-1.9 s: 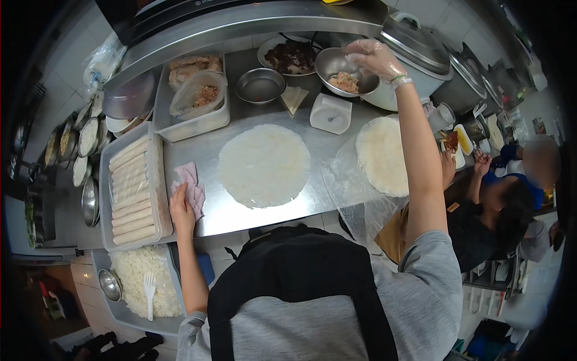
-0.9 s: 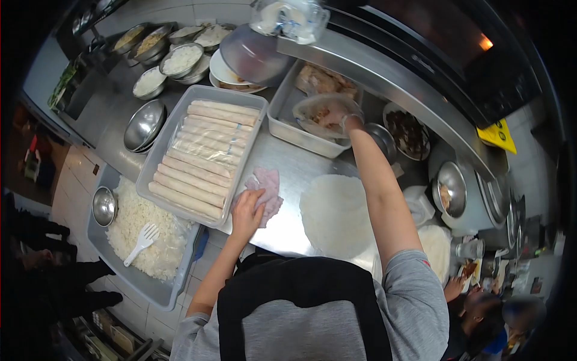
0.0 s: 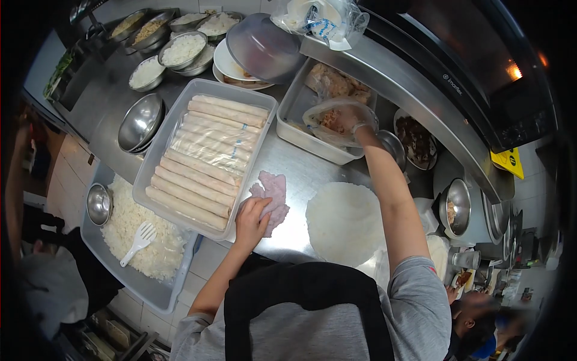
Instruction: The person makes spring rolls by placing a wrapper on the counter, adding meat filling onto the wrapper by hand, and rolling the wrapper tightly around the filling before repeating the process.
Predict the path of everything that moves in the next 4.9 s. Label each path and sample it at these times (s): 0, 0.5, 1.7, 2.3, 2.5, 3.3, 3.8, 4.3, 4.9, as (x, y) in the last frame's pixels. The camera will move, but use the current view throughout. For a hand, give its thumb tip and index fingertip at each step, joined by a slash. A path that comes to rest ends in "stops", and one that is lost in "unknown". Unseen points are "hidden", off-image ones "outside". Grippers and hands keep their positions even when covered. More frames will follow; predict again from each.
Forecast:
small clump of meat filling: hidden hidden hidden hidden hidden (473, 202) (473, 208) (427, 177) (360, 123)
right hand: (339, 116)/(336, 105) (342, 114)/(341, 110) (478, 197)/(472, 201) (469, 206)/(469, 202) (461, 205)/(462, 201) (471, 200)/(472, 199) (474, 209)/(473, 203) (435, 172)/(437, 164) (361, 112)/(359, 110)

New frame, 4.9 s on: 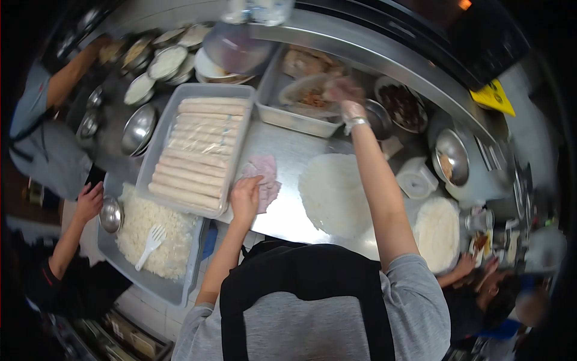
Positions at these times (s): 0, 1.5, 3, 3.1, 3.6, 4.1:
steel mixing bowl: (452, 158) (409, 155) (449, 158) stops
portion of meat filling: (445, 166) (388, 163) (405, 231) (396, 216) (347, 200) (343, 198)
left hand: (256, 184)/(258, 179) (382, 166)/(378, 150) (424, 142)/(416, 132) (376, 147)/(373, 139) (309, 215)/(311, 207) (309, 214)/(311, 206)
right hand: (331, 82)/(329, 81) (389, 172)/(393, 153) (418, 227)/(413, 212) (396, 215)/(394, 201) (350, 185)/(348, 175) (334, 202)/(336, 188)

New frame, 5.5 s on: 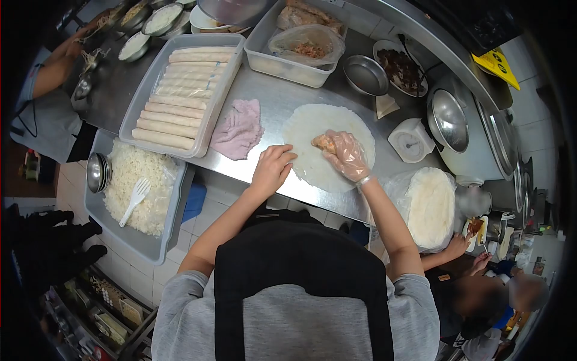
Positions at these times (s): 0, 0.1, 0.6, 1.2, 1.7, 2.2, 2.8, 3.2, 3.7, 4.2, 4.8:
portion of meat filling: (325, 143) (325, 143) (318, 146) (317, 143) (313, 140) (319, 146) (307, 138) (311, 141) stops
right hand: (325, 151)/(329, 130) (326, 145)/(327, 128) (319, 165)/(318, 135) (318, 152)/(323, 134) (304, 143)/(308, 130) (304, 161)/(301, 134) (303, 142)/(308, 133) (294, 140)/(299, 131) (313, 149)/(316, 133) (298, 139)/(301, 133) (318, 153)/(323, 133)

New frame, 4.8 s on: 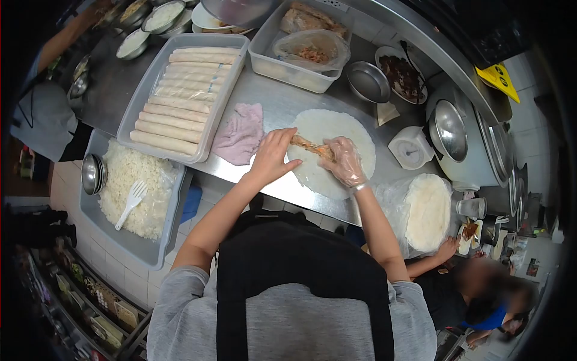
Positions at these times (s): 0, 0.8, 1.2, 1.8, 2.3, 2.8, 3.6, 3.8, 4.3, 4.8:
right hand: (321, 159)/(326, 139) (302, 142)/(305, 129) (318, 154)/(322, 140) (310, 151)/(312, 138) (322, 156)/(324, 142) (325, 152)/(325, 141) (325, 153)/(328, 139) (323, 154)/(323, 140) (329, 162)/(334, 145) (329, 155)/(330, 144)

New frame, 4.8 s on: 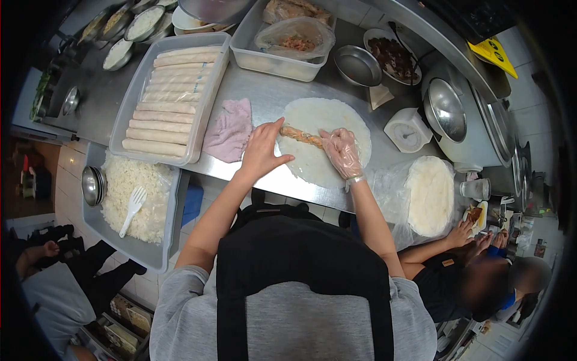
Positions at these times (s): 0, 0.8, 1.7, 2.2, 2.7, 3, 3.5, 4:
right hand: (322, 144)/(323, 133) (321, 146)/(325, 134) (326, 147)/(329, 135) (338, 151)/(342, 133) (329, 149)/(331, 136) (337, 147)/(336, 135) (336, 151)/(338, 137) (342, 152)/(342, 135)

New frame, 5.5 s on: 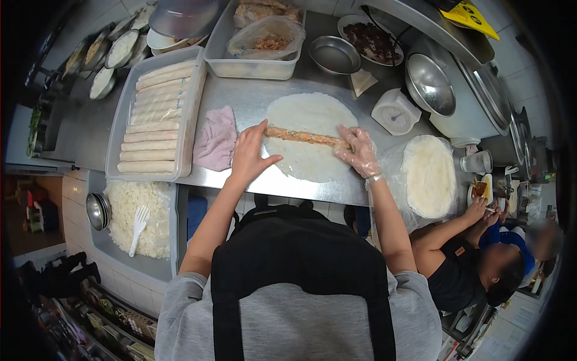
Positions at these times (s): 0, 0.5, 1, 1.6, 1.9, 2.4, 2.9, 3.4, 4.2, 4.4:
right hand: (338, 146)/(338, 131) (340, 150)/(342, 133) (347, 153)/(349, 134) (294, 138)/(293, 126) (284, 138)/(285, 129) (269, 136)/(272, 127) (335, 142)/(336, 136) (349, 145)/(346, 132) (358, 137)/(360, 123) (319, 138)/(318, 127)

